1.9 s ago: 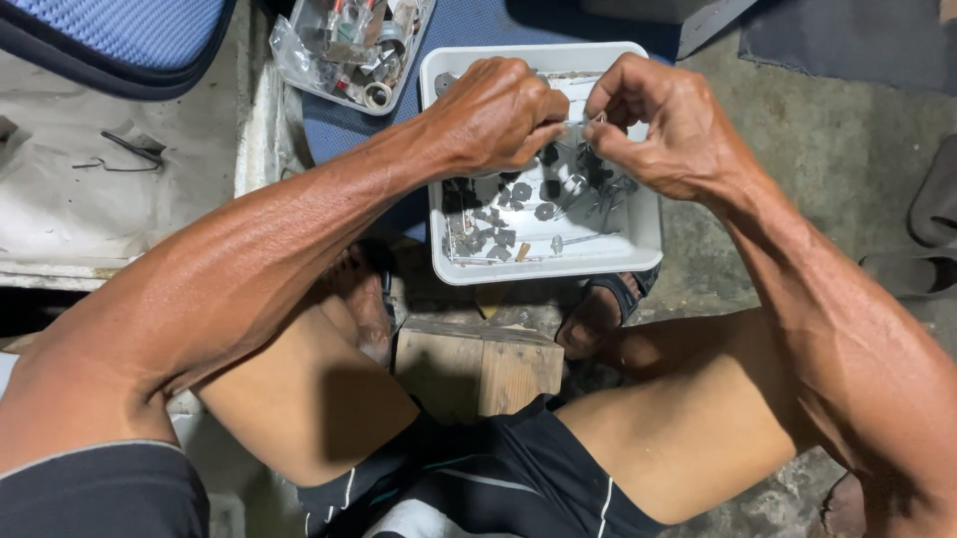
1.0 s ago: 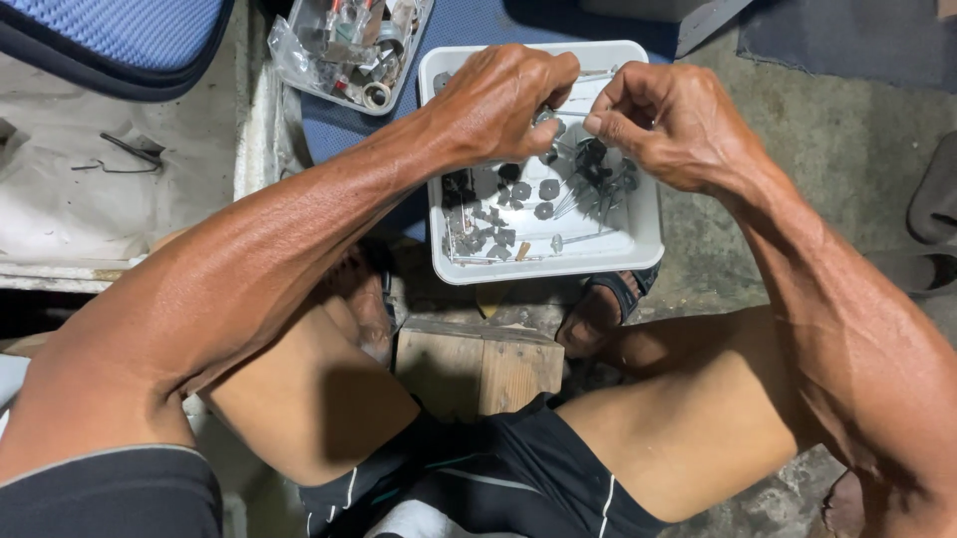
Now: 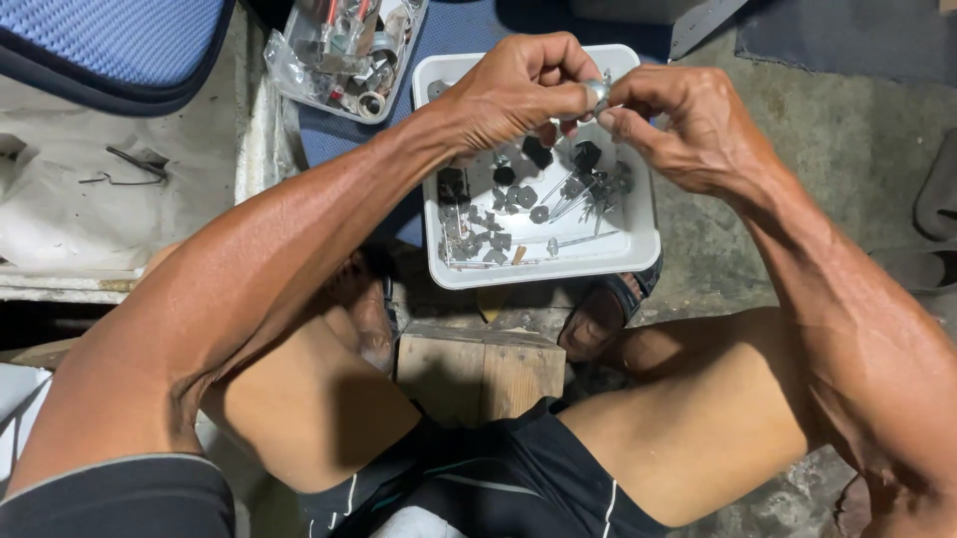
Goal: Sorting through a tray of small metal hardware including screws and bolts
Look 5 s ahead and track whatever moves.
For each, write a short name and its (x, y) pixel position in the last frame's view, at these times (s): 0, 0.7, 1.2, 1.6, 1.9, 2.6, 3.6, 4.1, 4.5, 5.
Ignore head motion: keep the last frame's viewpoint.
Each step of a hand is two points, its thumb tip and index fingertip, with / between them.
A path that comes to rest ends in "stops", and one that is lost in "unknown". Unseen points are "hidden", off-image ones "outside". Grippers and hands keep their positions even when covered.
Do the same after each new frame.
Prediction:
silver roofing nail: (598, 93) (597, 91) (587, 96) (588, 148) (580, 152) hidden hidden hidden hidden hidden
silver roofing nail: hidden hidden hidden hidden hidden hidden (588, 66) (571, 79) (568, 119) (579, 141)
left hand: (597, 100)/(593, 94) (584, 92)/(581, 84) (583, 86)/(569, 88) (474, 77)/(482, 88) (484, 92)/(491, 93) (484, 74)/(512, 73) (580, 48)/(561, 53) (573, 66)/(553, 68) (541, 87)/(524, 82) (533, 65)/(526, 29)
right hand: (605, 113)/(603, 124) (621, 100)/(625, 108) (594, 107)/(604, 72) (597, 139)/(605, 136) (585, 159)/(591, 138) (574, 149)/(576, 131) (586, 75)/(599, 95) (564, 88)/(584, 69) (586, 121)/(577, 114) (585, 140)/(594, 134)

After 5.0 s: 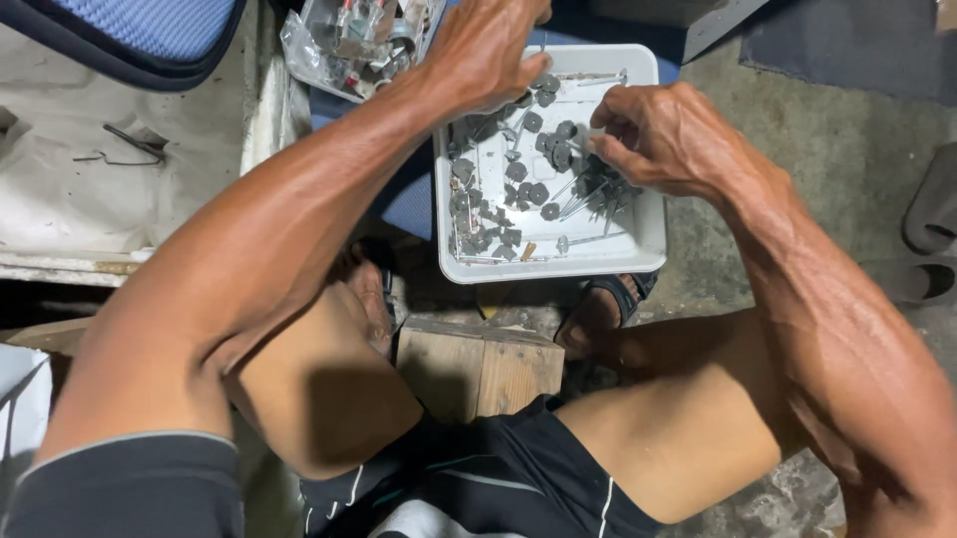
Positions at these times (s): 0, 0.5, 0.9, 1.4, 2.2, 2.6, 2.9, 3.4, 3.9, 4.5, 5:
silver roofing nail: hidden (592, 74) (622, 71) (622, 72) (593, 146) (596, 145) hidden hidden hidden hidden hidden
silver roofing nail: hidden hidden hidden hidden hidden hidden (602, 95) (617, 84) (602, 89) (589, 148) hidden
left hand: (547, 59)/(542, 22) (579, 37)/(585, 54) (615, 48)/(605, 55) (629, 65)/(607, 62) (492, 66)/(495, 69) (480, 86)/(496, 72) (607, 90)/(591, 85) (607, 90)/(587, 85) (587, 87)/(584, 77) (500, 74)/(503, 70) (514, 162)/(503, 124)
right hand: (599, 136)/(607, 131) (622, 95)/(622, 76) (628, 68)/(648, 65) (622, 70)/(636, 73) (602, 151)/(604, 146) (604, 149)/(607, 141) (597, 120)/(594, 101) (622, 91)/(639, 104) (609, 97)/(623, 72) (607, 142)/(613, 135) (590, 197)/(580, 176)

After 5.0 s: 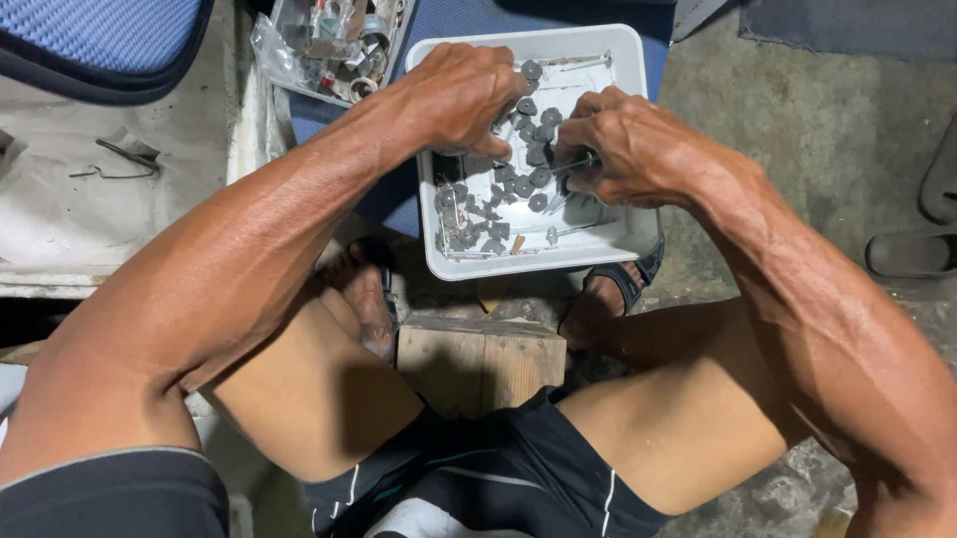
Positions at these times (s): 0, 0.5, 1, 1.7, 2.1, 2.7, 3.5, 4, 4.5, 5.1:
roofing nail with dark washer: hidden hidden hidden (571, 127) (572, 126) (546, 75) stops
roofing nail with shiny domed head: hidden hidden hidden hidden hidden hidden (597, 153) (596, 138) (588, 120) (592, 90)
left hand: (503, 154)/(490, 116) (469, 75)/(470, 99) (523, 183)/(526, 167) (545, 109)/(541, 110) (554, 110)/(555, 115) (553, 188)/(569, 170) (568, 148)/(569, 165) (574, 131)/(568, 129) (583, 115)/(579, 117) (585, 80)/(577, 81)
right hand: (582, 187)/(571, 165) (610, 141)/(611, 142) (629, 110)/(622, 93) (588, 159)/(593, 140) (582, 148)/(593, 131) (605, 118)/(608, 133) (627, 161)/(629, 161) (632, 151)/(636, 153) (604, 125)/(608, 129) (587, 110)/(589, 81)

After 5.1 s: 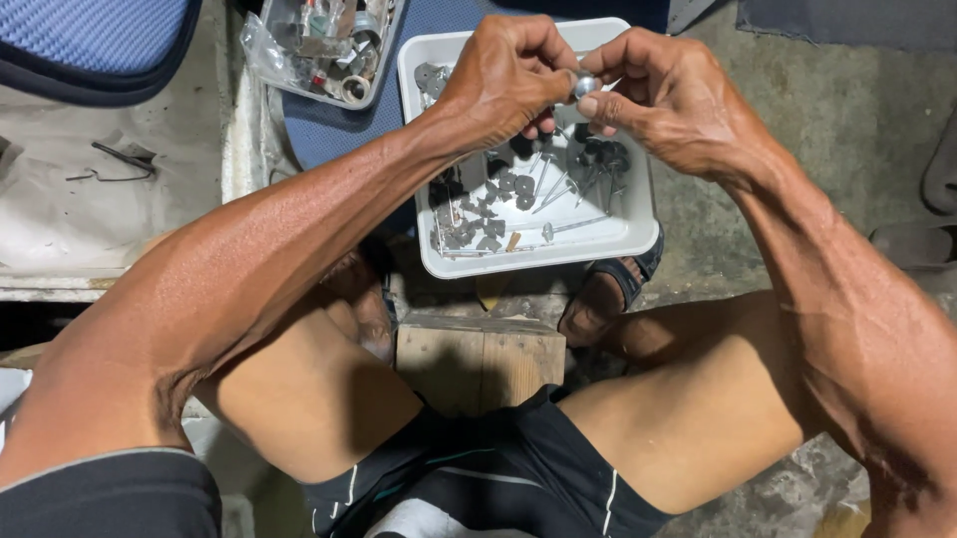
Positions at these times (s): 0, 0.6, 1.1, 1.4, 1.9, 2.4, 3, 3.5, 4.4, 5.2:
roofing nail with dark washer: hidden hidden (543, 161) (561, 139) (571, 103) (560, 58) (560, 58) (560, 58) (560, 58) hidden
roofing nail with dark washer: hidden hidden hidden hidden hidden hidden (573, 126) (581, 123) (579, 119) (582, 107)
left hand: (578, 76)/(570, 78) (514, 141)/(519, 128) (510, 94)/(514, 101) (521, 90)/(522, 98) (569, 104)/(553, 112) (531, 146)/(530, 139) (516, 121)/(524, 132) (534, 126)/(533, 133) (555, 99)/(548, 109) (552, 91)/(553, 95)
right hand: (580, 107)/(582, 78) (577, 161)/(546, 158) (554, 167)/(564, 168) (571, 143)/(577, 140) (571, 110)/(589, 86) (579, 126)/(581, 127) (590, 130)/(612, 135) (581, 144)/(590, 133) (601, 137)/(599, 133) (594, 124)/(598, 122)

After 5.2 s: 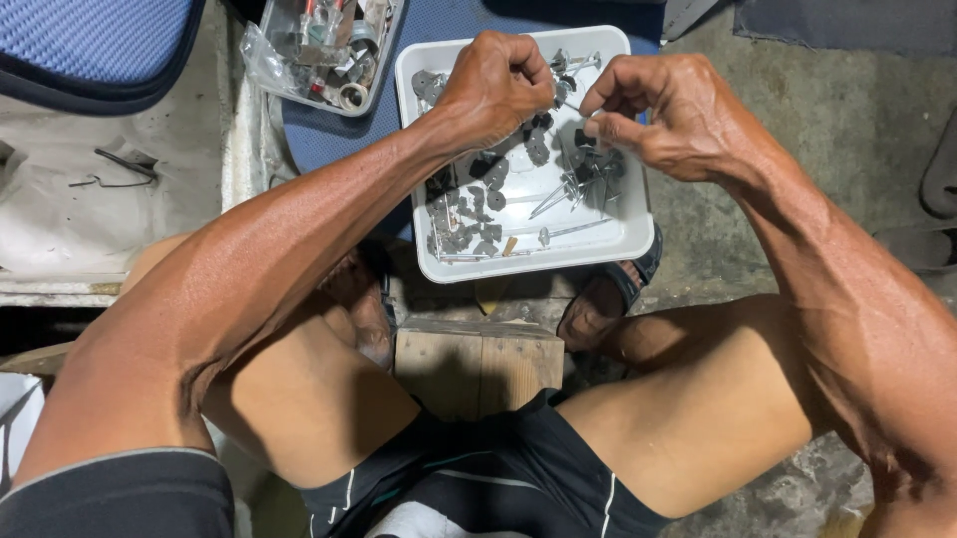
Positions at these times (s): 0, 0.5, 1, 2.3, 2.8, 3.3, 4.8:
roofing nail with dark washer: (576, 109) (579, 102) (580, 59) (580, 59) hidden hidden hidden
long roofing nail with dark washer: hidden hidden hidden (529, 145) (569, 82) (559, 93) (576, 42)
left hand: (546, 94)/(547, 97) (565, 94)/(569, 105) (530, 152)/(529, 149) (504, 86)/(518, 89) (533, 102)/(540, 103) (553, 88)/(551, 91) (553, 104)/(551, 120)
right hand: (587, 125)/(591, 123) (577, 109)/(582, 87) (580, 186)/(570, 166) (531, 159)/(533, 151) (570, 89)/(589, 65) (558, 99)/(568, 88) (604, 145)/(604, 139)

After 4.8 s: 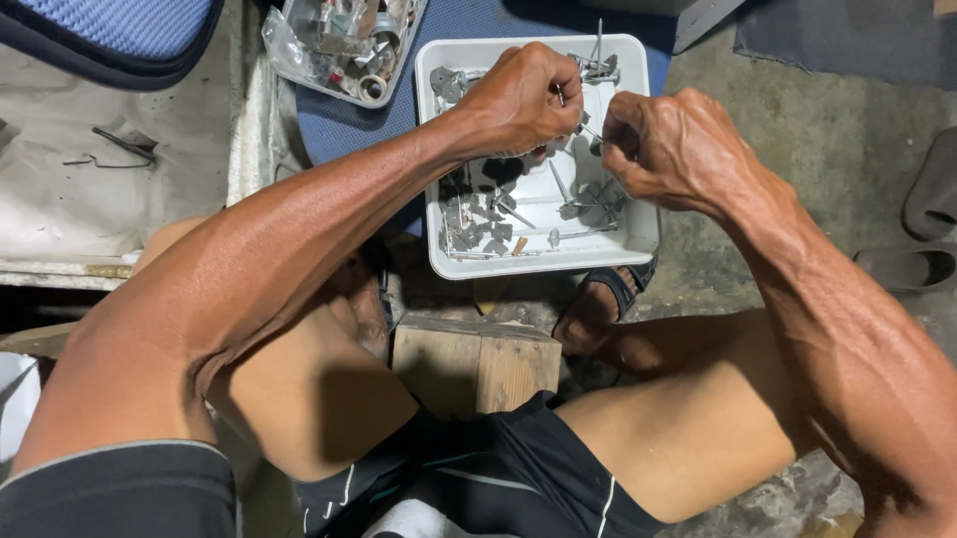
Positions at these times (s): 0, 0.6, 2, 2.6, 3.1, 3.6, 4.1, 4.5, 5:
roofing nail with dark washer: (591, 136) (598, 94) (588, 112) (588, 112) hidden hidden hidden hidden hidden
roofing nail with dark washer: hidden hidden (582, 199) (592, 153) (600, 134) (600, 120) (590, 100) stops
left hand: (570, 108)/(568, 123) (581, 74)/(583, 84) (548, 97)/(558, 113) (566, 116)/(571, 118) (591, 117)/(585, 128) (589, 128)/(576, 130) (542, 121)/(539, 125) (551, 121)/(550, 121) (541, 113)/(551, 114)
right hand: (619, 150)/(618, 144) (590, 115)/(608, 98) (594, 198)/(590, 202) (599, 166)/(600, 168) (601, 132)/(604, 115) (600, 115)/(618, 108) (642, 192)/(616, 159) (629, 164)/(629, 161) (588, 173)/(597, 182)

